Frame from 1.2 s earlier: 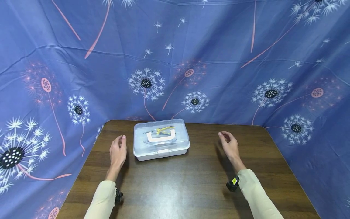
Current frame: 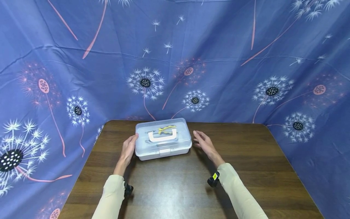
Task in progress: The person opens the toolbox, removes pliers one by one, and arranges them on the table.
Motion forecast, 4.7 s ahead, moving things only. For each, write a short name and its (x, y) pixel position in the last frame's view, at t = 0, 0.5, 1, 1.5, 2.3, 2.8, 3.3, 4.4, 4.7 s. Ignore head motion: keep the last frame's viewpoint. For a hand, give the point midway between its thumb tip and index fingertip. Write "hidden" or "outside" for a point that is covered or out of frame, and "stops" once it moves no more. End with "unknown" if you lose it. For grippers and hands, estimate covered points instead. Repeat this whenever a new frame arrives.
white plastic toolbox with clear lid: (163, 139) (171, 139) (177, 141) (183, 146) (190, 155) (192, 161) stops
yellow and black needle-nose pliers: (162, 130) (170, 129) (177, 132) (183, 136) (189, 145) (191, 150) stops
left hand: (139, 135) (148, 134) (155, 135) (160, 140) (165, 148) (166, 154) (165, 155) (165, 149) (165, 149)
right hand: (198, 132) (199, 131) (207, 135) (214, 141) (222, 152) (226, 158) (231, 163) (200, 184) (200, 184)

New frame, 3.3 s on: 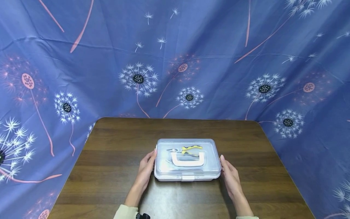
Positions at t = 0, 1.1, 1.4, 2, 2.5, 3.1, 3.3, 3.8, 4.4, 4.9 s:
right hand: (224, 160) (194, 180) (193, 181) (194, 183) (194, 189) (195, 188) (205, 187) (221, 170) (224, 164) (225, 158)

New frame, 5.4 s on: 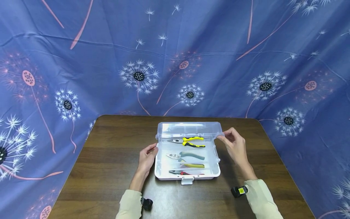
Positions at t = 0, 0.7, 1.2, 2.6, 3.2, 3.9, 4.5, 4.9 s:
yellow and black needle-nose pliers: (187, 141) (187, 141) (187, 141) (187, 141) (181, 112) (183, 115) (183, 112) (194, 109)
right hand: (225, 137) (222, 124) (219, 120) (212, 115) (190, 116) (188, 117) (189, 115) (197, 110)

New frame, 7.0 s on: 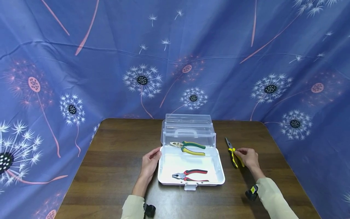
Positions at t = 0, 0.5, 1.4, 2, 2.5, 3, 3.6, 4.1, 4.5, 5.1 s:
green and yellow pliers: (185, 146) (185, 146) (185, 146) (185, 146) (184, 148) (185, 144) (207, 137) (235, 144) (247, 154) (248, 153)
right hand: (241, 153) (237, 143) (199, 145) (191, 148) (186, 152) (187, 149) (210, 139) (240, 144) (252, 153) (253, 155)

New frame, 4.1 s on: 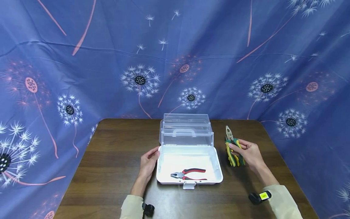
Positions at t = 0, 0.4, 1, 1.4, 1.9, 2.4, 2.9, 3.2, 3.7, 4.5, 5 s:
green and yellow pliers: (232, 143) (244, 152) stops
right hand: (237, 143) (249, 152) (250, 153) (249, 150) (251, 151) (248, 147) (235, 145) (224, 150) (204, 165) (192, 177) (187, 177)

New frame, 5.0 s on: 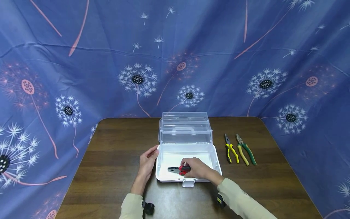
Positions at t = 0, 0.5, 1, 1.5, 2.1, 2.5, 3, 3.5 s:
red and black pliers: (183, 170) (187, 163) (202, 152) (226, 142) (247, 141) (253, 142) (256, 146) (257, 147)
right hand: (186, 175) (189, 169) (203, 156) (229, 143) (251, 141) (258, 142) (262, 146) (264, 147)

